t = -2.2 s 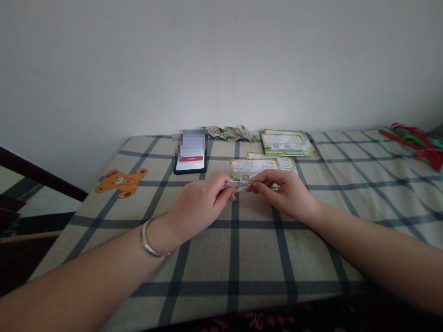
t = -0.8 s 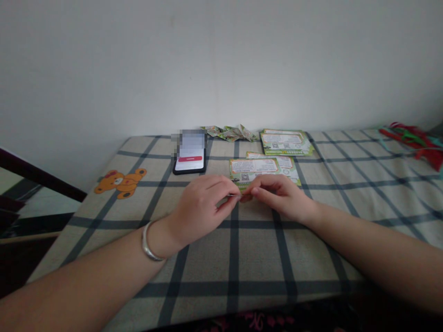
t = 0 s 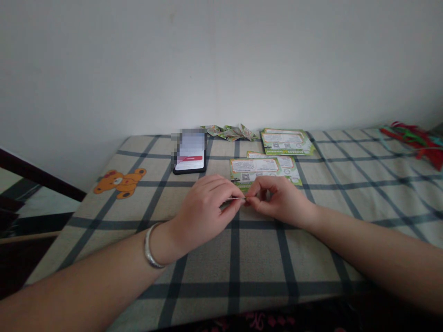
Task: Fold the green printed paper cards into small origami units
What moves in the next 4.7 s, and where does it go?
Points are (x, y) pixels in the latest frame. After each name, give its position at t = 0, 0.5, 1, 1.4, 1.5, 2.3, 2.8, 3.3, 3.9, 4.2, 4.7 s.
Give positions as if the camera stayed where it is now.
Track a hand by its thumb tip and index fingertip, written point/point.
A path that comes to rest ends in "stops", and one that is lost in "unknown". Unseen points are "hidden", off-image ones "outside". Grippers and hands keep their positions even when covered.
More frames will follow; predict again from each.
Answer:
folded green printed paper: (242, 198) (241, 200) (239, 198) (236, 191) (236, 190) (236, 188) (247, 177) (242, 180) (239, 176) (245, 175) (239, 171)
left hand: (240, 198)/(240, 202) (239, 199)/(240, 205) (239, 196)/(240, 202) (233, 194)/(235, 195) (232, 193)/(235, 194) (234, 192)/(236, 189) (229, 191)/(229, 196) (228, 192)/(226, 196) (237, 195)/(240, 183) (235, 197)/(247, 181) (222, 182)/(224, 173)
right hand: (249, 201)/(251, 204) (250, 203)/(252, 205) (253, 201)/(252, 202) (255, 189)/(254, 190) (254, 186)/(254, 188) (253, 184)/(254, 188) (263, 170)/(265, 174) (251, 189)/(249, 184) (248, 195)/(241, 182) (252, 189)/(252, 185) (258, 179)/(261, 180)

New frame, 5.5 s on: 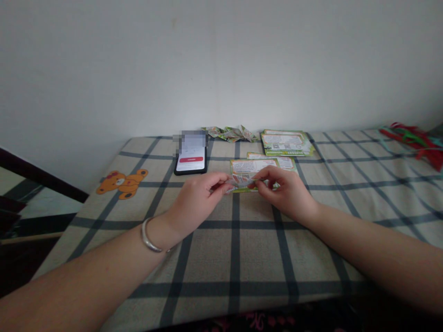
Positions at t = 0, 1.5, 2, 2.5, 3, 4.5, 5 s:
folded green printed paper: (241, 182) (240, 196) (242, 198) (243, 195) (242, 196) (241, 185) (241, 183)
left hand: (230, 186)/(233, 186) (235, 194)/(237, 196) (237, 198)/(240, 202) (240, 197)/(239, 199) (239, 195)/(238, 197) (235, 193)/(242, 171) (235, 194)/(241, 169)
right hand: (257, 185)/(252, 185) (249, 195)/(249, 197) (246, 203)/(250, 204) (248, 200)/(251, 202) (251, 200)/(252, 199) (254, 182)/(260, 185) (252, 184)/(254, 182)

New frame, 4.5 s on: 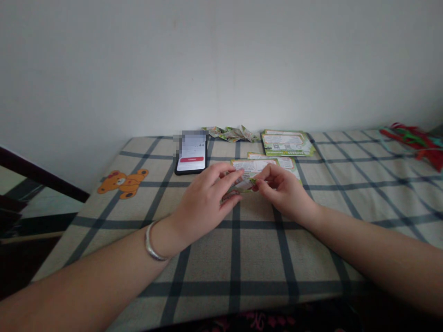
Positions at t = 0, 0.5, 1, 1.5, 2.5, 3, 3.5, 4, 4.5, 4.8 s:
folded green printed paper: (242, 185) (242, 184) (242, 184) (243, 183) (240, 192) (238, 194) stops
left hand: (236, 194)/(243, 171) (236, 194)/(242, 170) (240, 195)/(244, 173) (238, 195)/(244, 173) (231, 190)/(241, 178) (231, 192)/(237, 183) (233, 193)/(237, 190) stops
right hand: (255, 182)/(260, 186) (253, 184)/(255, 182) (248, 193)/(244, 176) (251, 190)/(241, 174) (253, 189)/(239, 180) (253, 192)/(238, 188) (254, 192)/(236, 191) (252, 197)/(236, 196) (251, 199)/(239, 198) (251, 202)/(240, 197)

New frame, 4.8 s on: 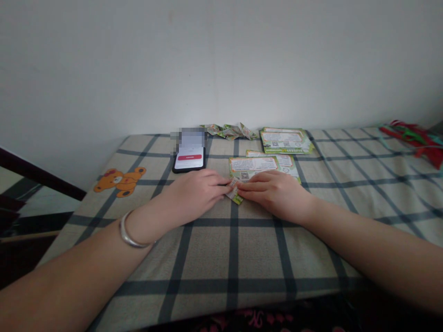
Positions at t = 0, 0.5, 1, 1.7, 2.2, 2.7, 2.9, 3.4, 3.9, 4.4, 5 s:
left hand: (225, 194)/(235, 188) (225, 195)/(228, 191) (230, 194)/(237, 182) (226, 194)/(224, 192) (228, 195)/(226, 191) (231, 199)/(229, 196) (230, 199)/(228, 196) (228, 194)/(227, 197) (229, 192)/(225, 196) (229, 192)/(223, 197) (230, 190)/(227, 191)
right hand: (249, 199)/(237, 194) (249, 195)/(239, 196) (254, 190)/(240, 190) (252, 190)/(242, 187) (249, 193)/(243, 188) (251, 196)/(246, 193) (249, 196)/(246, 194) (249, 190)/(249, 193) (251, 191)/(250, 193) (250, 189)/(244, 190) (248, 192)/(239, 189)

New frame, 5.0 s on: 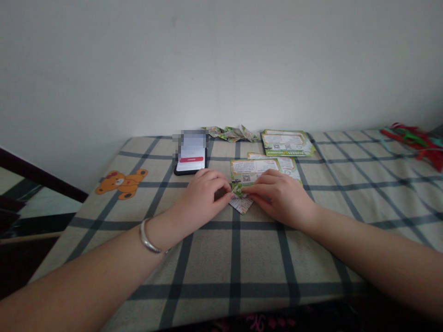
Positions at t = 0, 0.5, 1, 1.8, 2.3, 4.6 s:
left hand: (233, 194)/(230, 195) (239, 199)/(239, 193) (238, 200)/(238, 198) (237, 202)/(238, 197) (238, 203)/(238, 199) (227, 209)/(235, 209)
right hand: (251, 195)/(242, 193) (256, 191)/(250, 193) (256, 191)/(250, 192) (251, 191)/(250, 192) (251, 192)/(247, 192) (263, 198)/(256, 202)

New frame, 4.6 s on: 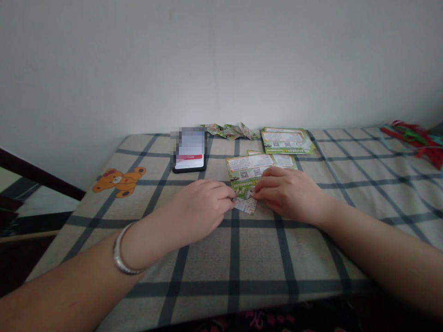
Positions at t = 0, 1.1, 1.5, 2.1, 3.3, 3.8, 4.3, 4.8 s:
folded green printed paper: (245, 201) (244, 201) (245, 201) (244, 202) (241, 203) (244, 186) (243, 196) (243, 199)
left hand: (225, 208)/(234, 207) (222, 205)/(232, 209) (227, 203)/(233, 205) (232, 203)/(242, 187) (237, 195)/(240, 193) (231, 186)/(234, 187) (229, 189)/(233, 189) (233, 198)/(238, 198)
right hand: (262, 197)/(256, 200) (269, 195)/(257, 200) (268, 193)/(259, 198) (254, 197)/(251, 194) (255, 193)/(252, 194) (256, 196)/(254, 191) (257, 204)/(244, 199) (255, 209)/(246, 204)

